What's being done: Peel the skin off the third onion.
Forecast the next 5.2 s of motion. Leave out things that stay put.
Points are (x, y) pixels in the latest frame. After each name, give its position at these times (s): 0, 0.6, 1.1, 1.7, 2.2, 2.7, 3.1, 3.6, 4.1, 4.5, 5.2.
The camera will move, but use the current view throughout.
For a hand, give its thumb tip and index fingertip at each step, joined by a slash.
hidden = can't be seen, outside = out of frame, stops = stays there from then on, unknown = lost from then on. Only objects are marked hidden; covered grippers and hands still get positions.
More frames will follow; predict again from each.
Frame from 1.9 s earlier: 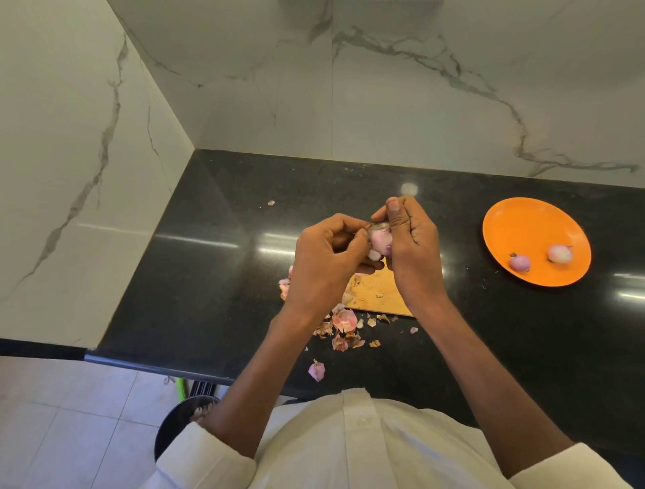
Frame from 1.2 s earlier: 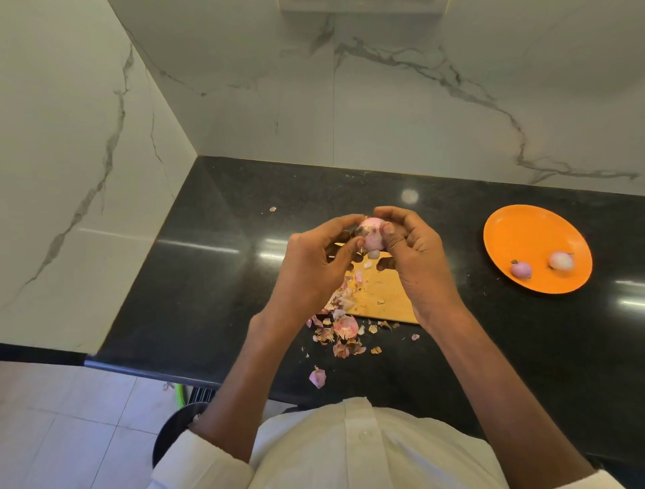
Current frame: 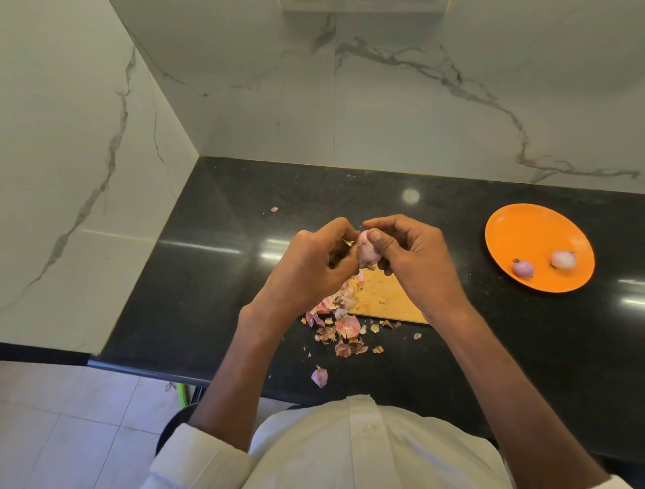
small pink onion: (368, 247) (370, 232) (374, 229) (374, 246) (360, 261) (358, 259) (356, 256) (366, 256) (362, 251) (352, 255) (351, 261)
left hand: (361, 251)/(353, 242) (359, 233)/(356, 226) (360, 239)/(351, 225) (350, 259)/(348, 252) (353, 267)/(352, 247) (360, 262)/(354, 258) (356, 260)/(351, 254) (362, 263)/(356, 247) (354, 262)/(348, 240) (352, 261)/(345, 243) (349, 271)/(344, 248)
right hand: (374, 234)/(367, 225) (384, 225)/(377, 214) (389, 224)/(373, 216) (382, 245)/(371, 239) (370, 254)/(361, 242) (363, 256)/(359, 242) (363, 256)/(360, 241) (375, 253)/(368, 238) (367, 251)/(359, 238) (365, 251)/(353, 237) (365, 256)/(357, 248)

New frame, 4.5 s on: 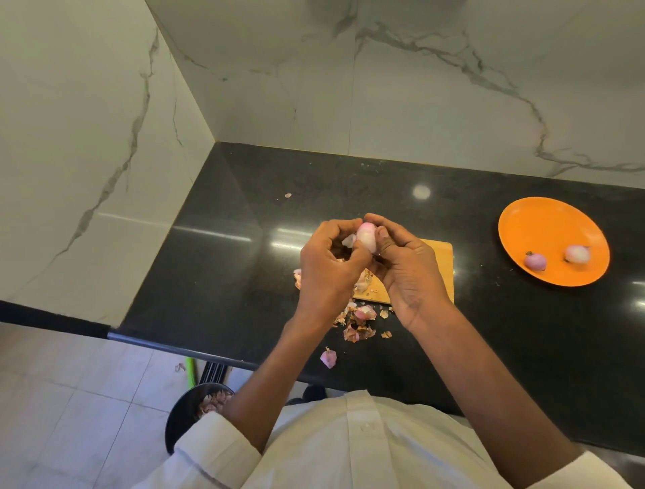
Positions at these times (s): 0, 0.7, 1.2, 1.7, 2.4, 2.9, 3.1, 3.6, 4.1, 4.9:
small pink onion: (367, 237) (365, 243) (368, 246) (376, 244) (371, 241) (378, 238) (373, 234) (362, 252) (365, 254) (360, 242)
left hand: (366, 243)/(360, 225) (363, 253)/(358, 231) (371, 252)/(362, 240) (371, 256)/(366, 236) (372, 243)/(366, 243) (364, 235)/(364, 226) (359, 237)/(359, 223) (353, 253)/(352, 246) (359, 258)/(360, 234) (352, 241)/(354, 233)
right hand: (379, 233)/(368, 220) (379, 238)/(371, 232) (381, 242)/(366, 235) (395, 233)/(372, 229) (382, 237)/(368, 226) (389, 227)/(374, 221) (386, 226)/(376, 219) (371, 243)/(359, 240) (372, 250)/(370, 237) (368, 247)/(367, 225)

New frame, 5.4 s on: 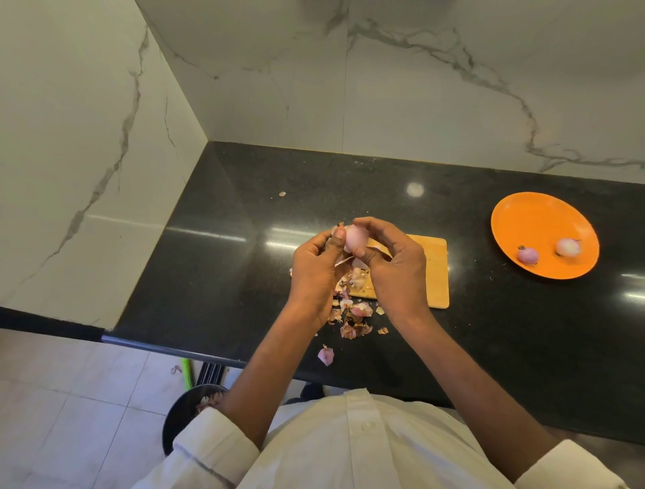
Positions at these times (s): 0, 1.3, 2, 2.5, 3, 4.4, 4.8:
small pink onion: (354, 238) (361, 240) (364, 236) (364, 243) (356, 262) (359, 249) (353, 249)
left hand: (342, 236)/(352, 234) (345, 235)/(347, 229) (347, 233)/(350, 234) (354, 245)/(353, 239) (330, 253)/(328, 251) (346, 250)/(350, 250) (335, 251)/(345, 251)
right hand: (358, 251)/(356, 222) (362, 250)/(365, 224) (370, 239)/(364, 226) (366, 249)/(363, 229) (360, 269)/(354, 249) (366, 258)/(362, 239) (353, 259)/(358, 232)

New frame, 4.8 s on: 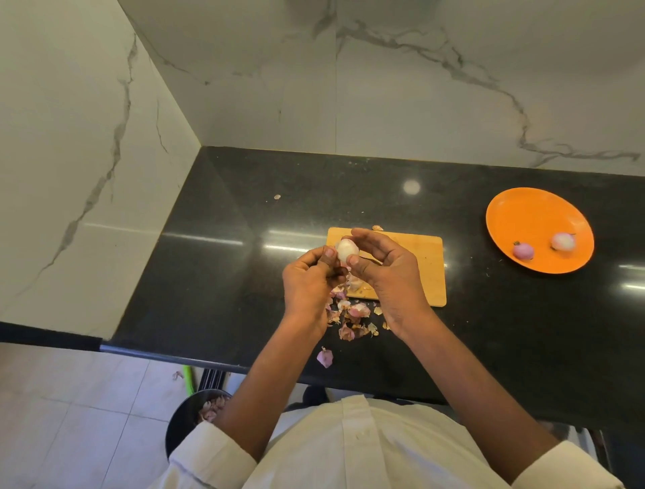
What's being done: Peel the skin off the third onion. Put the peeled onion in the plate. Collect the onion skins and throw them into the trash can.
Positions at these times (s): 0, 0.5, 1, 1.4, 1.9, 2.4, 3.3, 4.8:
small pink onion: (347, 251) (345, 259) (342, 251) (370, 245) (458, 251) (546, 219) (536, 237) (536, 237)
handful of onion skins: (335, 290) (335, 290) (335, 290) (335, 290) (335, 290) (335, 290) (335, 290) (293, 285)
left hand: (330, 253)/(340, 253) (328, 244)/(351, 246) (337, 242)/(351, 242) (355, 232)/(369, 239) (432, 243)/(438, 240) (490, 246)/(488, 242) (381, 259)/(387, 248) (294, 295)/(300, 268)
right hand: (348, 261)/(353, 234) (345, 251)/(342, 243) (356, 242)/(347, 232) (380, 238)/(373, 228) (477, 246)/(466, 237) (542, 220)/(550, 203) (432, 241)/(425, 240) (301, 292)/(295, 279)

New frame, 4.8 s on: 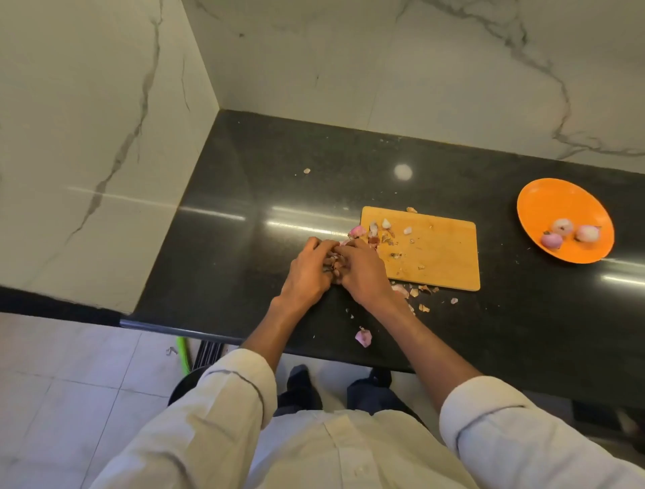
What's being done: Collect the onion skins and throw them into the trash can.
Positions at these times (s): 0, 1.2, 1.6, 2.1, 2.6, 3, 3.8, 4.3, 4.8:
handful of onion skins: (336, 264) (201, 352) (216, 386) (230, 387) (213, 389) stops
loose onion skin scraps: (371, 233) (371, 233) (371, 233) (371, 233) (371, 233) (371, 233) (371, 233) (363, 249) (362, 251)
left hand: (331, 275)/(337, 247) (154, 438)/(155, 415) (149, 456)/(146, 442) (162, 452)/(151, 438) (142, 411)/(145, 394) (279, 302)/(276, 308) (359, 231)/(360, 229) (349, 232)/(358, 215) (359, 225)/(354, 209)
right hand: (339, 271)/(332, 258) (179, 406)/(153, 405) (155, 438)/(140, 434) (172, 415)/(163, 413) (181, 382)/(159, 387) (316, 293)/(307, 282) (409, 230)/(419, 214) (375, 252)/(374, 227) (420, 242)/(445, 232)

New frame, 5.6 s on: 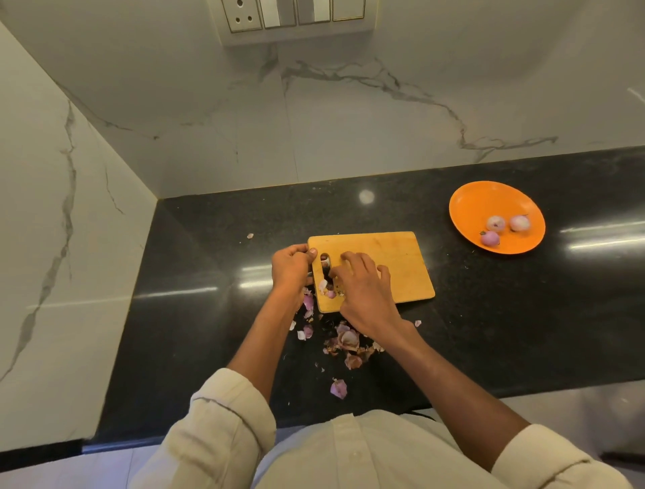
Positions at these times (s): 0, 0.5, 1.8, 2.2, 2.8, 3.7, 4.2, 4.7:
wooden cutting board: (371, 269) (368, 248) (321, 204) (257, 214) (305, 213) (381, 242) (377, 251) (377, 251)
loose onion skin scraps: (317, 299) (314, 305) (314, 305) (306, 301) (295, 310) (304, 310) stops
left hand: (312, 254)/(315, 251) (310, 242)/(311, 240) (263, 221)/(262, 215) (214, 251)/(214, 244) (254, 238)/(256, 231) (325, 233)/(327, 232) (293, 245)/(298, 235) (249, 245)/(246, 229)
right hand: (344, 294)/(333, 270) (346, 299)/(344, 269) (366, 266)/(378, 241) (326, 270)/(330, 245) (304, 291)/(297, 269) (390, 303)/(407, 282) (303, 301)/(293, 288) (256, 248)/(247, 230)

